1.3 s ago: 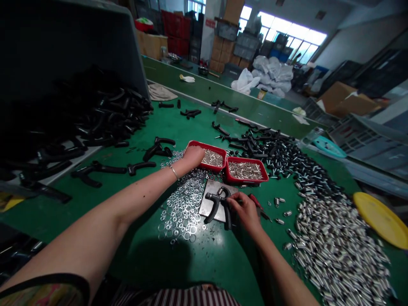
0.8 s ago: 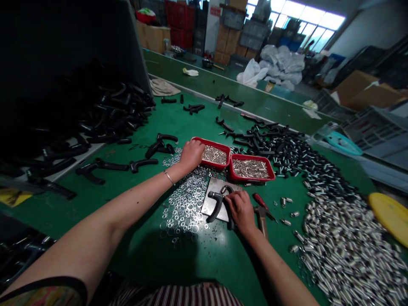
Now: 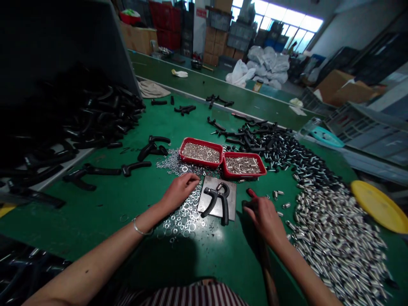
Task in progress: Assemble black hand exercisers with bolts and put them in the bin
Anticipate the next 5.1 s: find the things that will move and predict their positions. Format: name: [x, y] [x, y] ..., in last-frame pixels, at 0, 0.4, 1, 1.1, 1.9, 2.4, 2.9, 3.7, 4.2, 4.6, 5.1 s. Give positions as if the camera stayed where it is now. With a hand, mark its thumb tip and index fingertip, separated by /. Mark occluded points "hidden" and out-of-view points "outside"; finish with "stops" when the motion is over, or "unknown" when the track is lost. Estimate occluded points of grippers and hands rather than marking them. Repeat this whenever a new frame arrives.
black hand exerciser: [217, 201] [217, 201] [218, 200] [218, 200] [222, 199] [222, 199] [222, 199] [124, 197] stops
wooden-handled claw hammer: [263, 242] [265, 228] [245, 211] [246, 211] [262, 220] [251, 196] [249, 210] hidden hidden [283, 241] [283, 241]
silver coil spring: hidden hidden hidden hidden hidden hidden hidden hidden [249, 187] [231, 204] [227, 208]
left hand: [200, 182]/[201, 182] [203, 183]/[205, 182] [209, 181]/[210, 182] [213, 181]/[214, 182] [226, 184]/[225, 184] [220, 198]/[221, 195] [218, 201]/[211, 196] [162, 180]/[171, 174] [179, 180]/[180, 178] [229, 197]/[227, 195] [225, 203]/[224, 201]
right hand: [244, 211]/[247, 206] [260, 229]/[258, 232] [247, 213]/[246, 222] [245, 214]/[247, 225] [259, 220]/[250, 223] [251, 196]/[248, 201] [248, 213]/[248, 219] [246, 189]/[240, 184] [249, 185]/[248, 184] [240, 201]/[240, 200] [236, 209]/[235, 205]

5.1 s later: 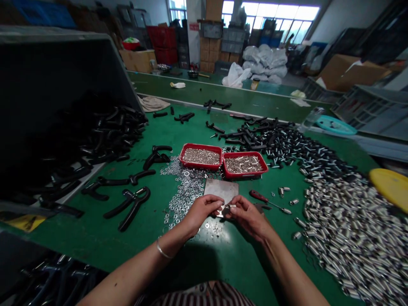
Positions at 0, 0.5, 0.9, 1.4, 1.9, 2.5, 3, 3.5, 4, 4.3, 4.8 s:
black slotted exerciser handle: [154, 159] [154, 159] [154, 159] [157, 156] [216, 206] [208, 200] [209, 204] [216, 198] [218, 201] stops
silver coil spring: [226, 208] [225, 208] [238, 194] [241, 194] [237, 196] [211, 184] [215, 188] [215, 183] stops
left hand: [224, 203]/[224, 202] [222, 205]/[223, 204] [184, 175]/[188, 170] [168, 151]/[170, 143] [225, 197]/[224, 194] [217, 188]/[217, 192] [221, 190]/[219, 196] [222, 185]/[223, 188] [224, 186]/[224, 188] [226, 189]/[226, 191] [222, 183]/[222, 189]
right hand: [234, 208]/[234, 205] [231, 206]/[230, 204] [234, 197]/[236, 190] [238, 196]/[241, 193] [235, 199]/[237, 196] [243, 183]/[237, 181] [243, 185]/[235, 181] [248, 187]/[246, 185] [227, 199]/[230, 198] [226, 207]/[224, 197] [284, 170]/[280, 167]

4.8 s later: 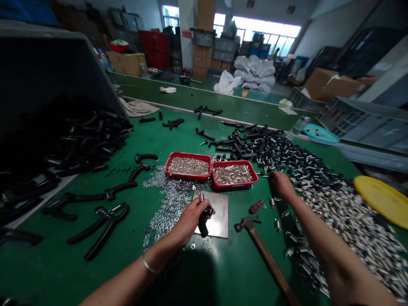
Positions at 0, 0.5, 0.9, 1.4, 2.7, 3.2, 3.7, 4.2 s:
wooden-handled claw hammer: [265, 253] [265, 253] [265, 253] [265, 253] [265, 253] [265, 261] [261, 258] [257, 248]
black slotted exerciser handle: [204, 218] [204, 227] [202, 233] [204, 226] [205, 228] [209, 211] stops
silver coil spring: [201, 198] [202, 199] [203, 205] [204, 204] [203, 209] [219, 206] stops
bolt with black knob: [268, 176] [226, 220] [217, 225] [212, 222] [212, 224] hidden hidden hidden
left hand: [208, 198]/[208, 205] [208, 203]/[210, 207] [209, 212]/[212, 212] [207, 211]/[207, 212] [207, 214]/[209, 213] [226, 189]/[226, 190] [228, 177]/[229, 177] [212, 201]/[210, 203]
right hand: [273, 179]/[269, 176] [233, 227]/[233, 220] [220, 233]/[221, 228] [214, 224]/[214, 229] [212, 231]/[212, 234] [247, 237]/[241, 235] [257, 253]/[255, 240] [246, 229]/[247, 236]

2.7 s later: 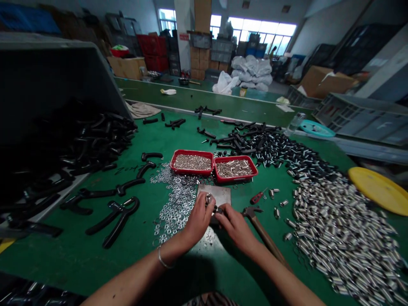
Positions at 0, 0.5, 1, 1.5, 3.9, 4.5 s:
wooden-handled claw hammer: [266, 238] [266, 241] [262, 242] [259, 233] [255, 216] [255, 216]
black slotted exerciser handle: [211, 214] [214, 201] [214, 201] [213, 203] [210, 216] [220, 199]
black hooked exerciser handle: hidden hidden hidden hidden [185, 140] [162, 147]
silver coil spring: [208, 199] [223, 197] [223, 197] [222, 198] [228, 212] [233, 195]
left hand: [212, 201]/[215, 202] [229, 181]/[229, 182] [230, 170]/[232, 171] [216, 193]/[215, 194] [193, 146]/[190, 143] [171, 146]/[172, 142]
right hand: [218, 215]/[218, 219] [250, 222]/[244, 222] [259, 237]/[257, 227] [248, 216]/[249, 223] [228, 211]/[225, 210] [232, 197]/[230, 192]

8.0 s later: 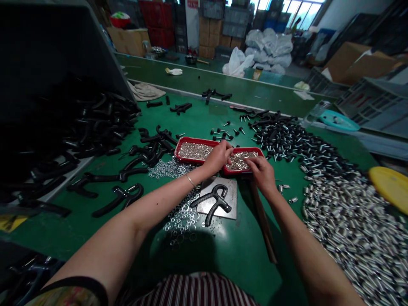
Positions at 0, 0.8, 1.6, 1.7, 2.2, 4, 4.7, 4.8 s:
wooden-handled claw hammer: [262, 217] [262, 217] [264, 216] [259, 215] [248, 220] [263, 232] stops
red-handled screwdriver: [268, 179] [268, 179] [268, 179] [268, 179] [268, 179] [362, 199] [232, 185] [230, 185]
black slotted exerciser handle: [215, 208] [215, 208] [215, 209] [214, 211] [216, 207] [220, 207] [223, 210] [223, 210]
silver coil spring: [222, 195] [222, 194] hidden hidden hidden [217, 187] stops
left hand: [233, 150]/[232, 150] [190, 181]/[192, 180] [222, 196]/[217, 197] [222, 198]/[218, 198] [218, 207]/[214, 184] [213, 203]/[212, 192] stops
right hand: [247, 163]/[243, 163] [229, 187]/[229, 190] [257, 209]/[255, 196] [255, 211]/[250, 194] [246, 220]/[236, 201] [322, 185]/[309, 189] [230, 185]/[232, 185] [227, 186]/[230, 185]

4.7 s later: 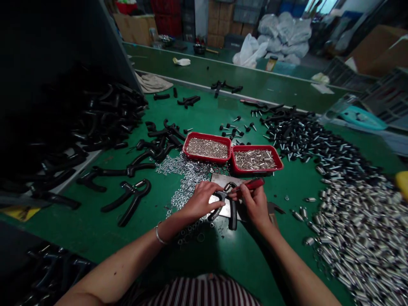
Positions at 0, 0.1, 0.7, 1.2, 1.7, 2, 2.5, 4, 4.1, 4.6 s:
wooden-handled claw hammer: [279, 234] [279, 234] [279, 234] [279, 234] [279, 234] [279, 234] [279, 234] [279, 234] [279, 234] [290, 254]
red-handled screwdriver: [247, 187] [245, 188] [279, 177] [286, 201] stops
left hand: [223, 203]/[224, 192] [224, 204]/[224, 192] [222, 195]/[223, 184] [201, 145]/[202, 147] [224, 187]/[222, 188] [229, 194]/[225, 193] [225, 199]/[229, 196] [216, 177]/[217, 177] [212, 162]/[212, 162] [203, 145]/[204, 146]
right hand: [243, 186]/[245, 186] [239, 187]/[242, 186] [269, 180]/[270, 181] [231, 158]/[232, 160] [218, 151]/[218, 150] [218, 152]/[219, 152] [225, 147]/[223, 147] [226, 196]/[224, 196] [232, 195]/[229, 193] [278, 241]/[281, 242]

